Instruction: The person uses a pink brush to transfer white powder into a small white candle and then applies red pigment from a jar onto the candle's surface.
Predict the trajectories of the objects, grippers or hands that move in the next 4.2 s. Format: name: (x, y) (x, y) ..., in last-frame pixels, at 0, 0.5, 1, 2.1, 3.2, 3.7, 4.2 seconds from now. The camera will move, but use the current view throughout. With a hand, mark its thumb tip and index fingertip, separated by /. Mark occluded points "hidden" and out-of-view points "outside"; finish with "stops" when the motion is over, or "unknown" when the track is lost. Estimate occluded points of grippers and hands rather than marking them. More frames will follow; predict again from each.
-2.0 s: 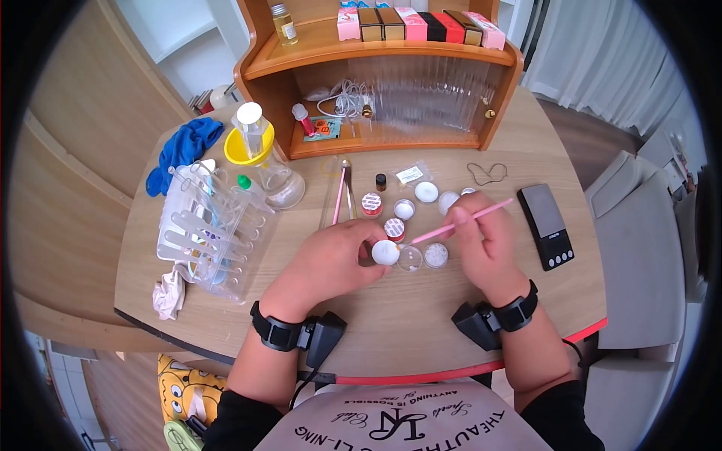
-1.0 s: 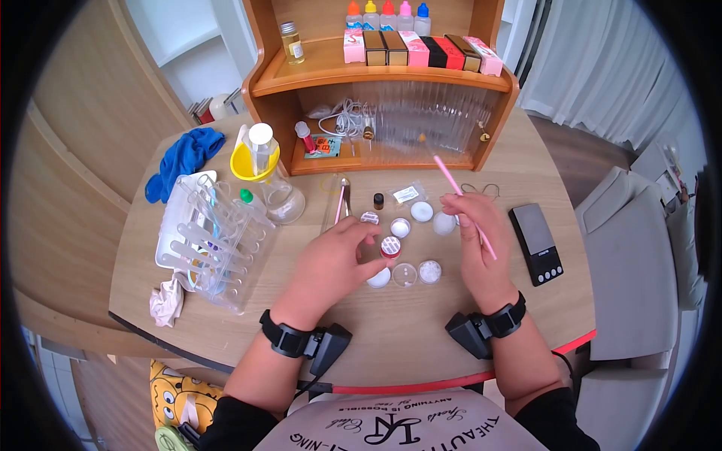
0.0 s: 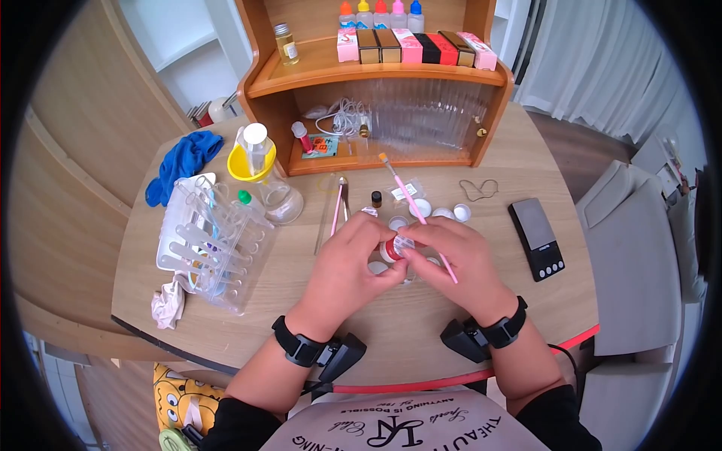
pink flat brush: (420, 218) (414, 222) (427, 215) (444, 204) (443, 203) (435, 209) (429, 213)
red pigment jar: (394, 248) (386, 247) (392, 248) (389, 239) (379, 243) stops
round red-stained jar seal: (403, 245) (396, 240) (404, 239) (420, 224) (419, 220) (413, 227) (407, 233)
left hand: (401, 262)/(392, 239) (392, 257)/(381, 238) (401, 258)/(387, 239) (398, 256)/(393, 220) (383, 253)/(378, 225) (382, 234)/(389, 228) (388, 244)/(391, 238)
right hand: (406, 256)/(409, 236) (406, 263)/(407, 246) (417, 249)/(422, 243) (432, 228)/(434, 224) (431, 224)/(431, 221) (425, 228)/(424, 226) (419, 235)/(419, 232)

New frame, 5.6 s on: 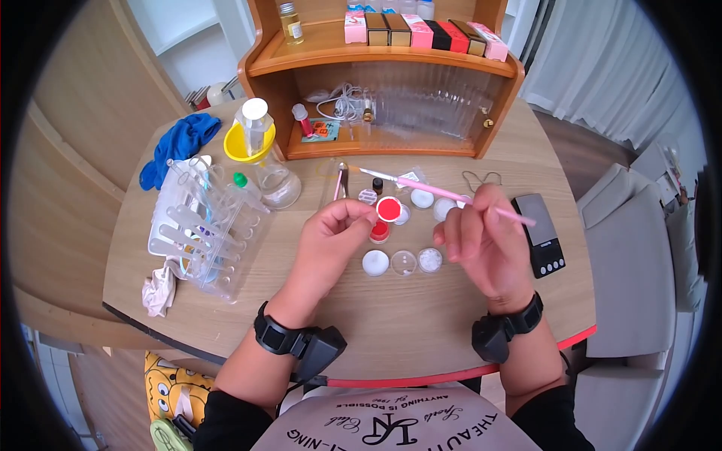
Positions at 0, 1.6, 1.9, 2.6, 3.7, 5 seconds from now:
pink flat brush: (442, 193) (465, 196) (469, 195) (465, 187) (465, 183) (488, 211)
small white candle: (376, 263) (376, 263) (376, 263) (376, 263) (376, 263) (388, 234)
round red-stained jar seal: (388, 209) (375, 200) (375, 199) (375, 200) (341, 240) (341, 240)
left hand: (371, 218)/(378, 216) (359, 213)/(361, 211) (359, 212)/(361, 211) (359, 212)/(363, 211) (320, 236)/(317, 236) (388, 257)/(379, 223)
right hand: (509, 203)/(476, 216) (513, 188)/(490, 190) (514, 185)/(491, 187) (507, 173)/(483, 178) (507, 174)/(483, 176) (539, 202)/(514, 204)

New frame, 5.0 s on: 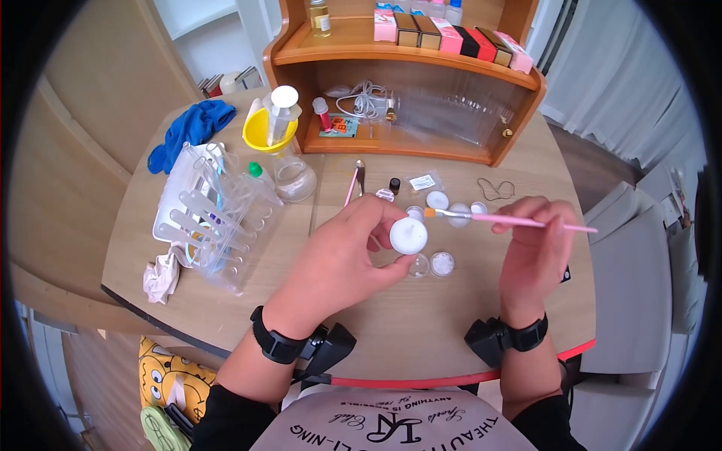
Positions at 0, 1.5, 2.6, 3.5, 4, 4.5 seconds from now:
pink flat brush: (510, 220) (518, 230) (531, 232) (524, 228) (524, 231) (530, 267)
small white candle: (408, 236) (378, 271) hidden hidden (398, 269) (398, 269)
small clear plastic cup: (419, 266) (419, 266) hidden (425, 253) (443, 247) (444, 247)
left hand: (407, 259)/(401, 224) (372, 285)/(373, 258) (439, 274)/(439, 252) (416, 269)/(417, 242) (435, 276)/(442, 231) (432, 273)/(442, 224)
right hand: (559, 215)/(535, 215) (563, 235)/(541, 227) (564, 225)/(549, 227) (561, 212)/(544, 219) (565, 212)/(546, 217) (579, 280)/(555, 265)

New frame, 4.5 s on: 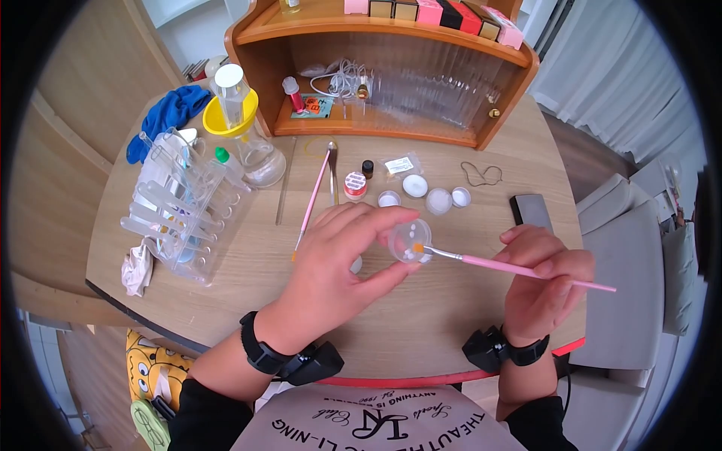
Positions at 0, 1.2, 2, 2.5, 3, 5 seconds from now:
right hand: (572, 289)/(544, 267) (568, 270)/(539, 252) (568, 273)/(540, 254) (561, 281)/(539, 261) (552, 298)/(523, 271) (555, 299)/(527, 276)

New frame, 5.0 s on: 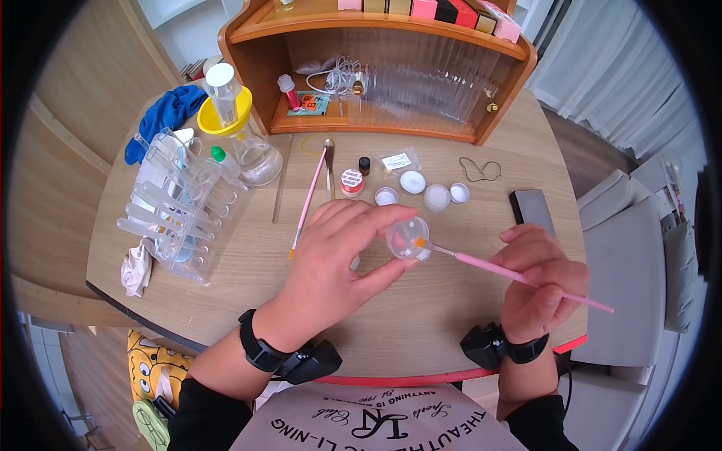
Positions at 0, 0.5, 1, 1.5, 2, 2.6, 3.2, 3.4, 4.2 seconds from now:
small clear plastic cup: hidden hidden (412, 242) (411, 242) (410, 241) (408, 238) (415, 264) (413, 274) (413, 276)
right hand: (554, 299)/(526, 274) (557, 298)/(524, 277) (536, 295)/(514, 275) (537, 291)/(511, 277) (546, 295)/(515, 277) (544, 294)/(515, 278) (553, 280)/(515, 271) (550, 284)/(513, 279) (556, 290)/(519, 283)

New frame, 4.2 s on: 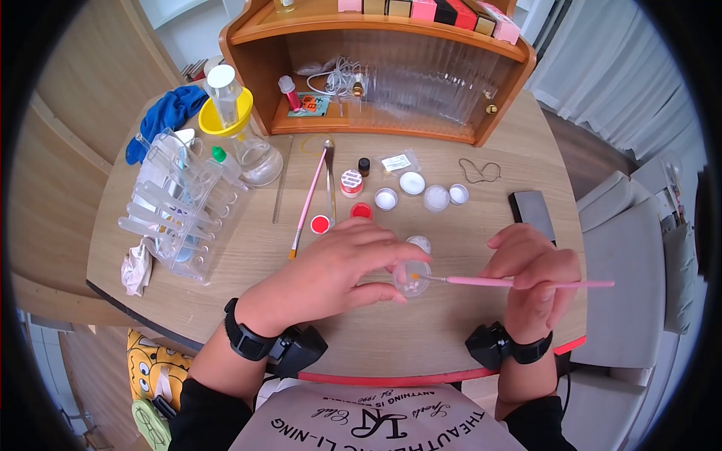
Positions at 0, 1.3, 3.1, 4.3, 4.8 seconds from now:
right hand: (554, 290)/(517, 283) (544, 290)/(514, 281) (540, 288)/(510, 282) (536, 287)/(504, 283) (528, 281)/(500, 283)

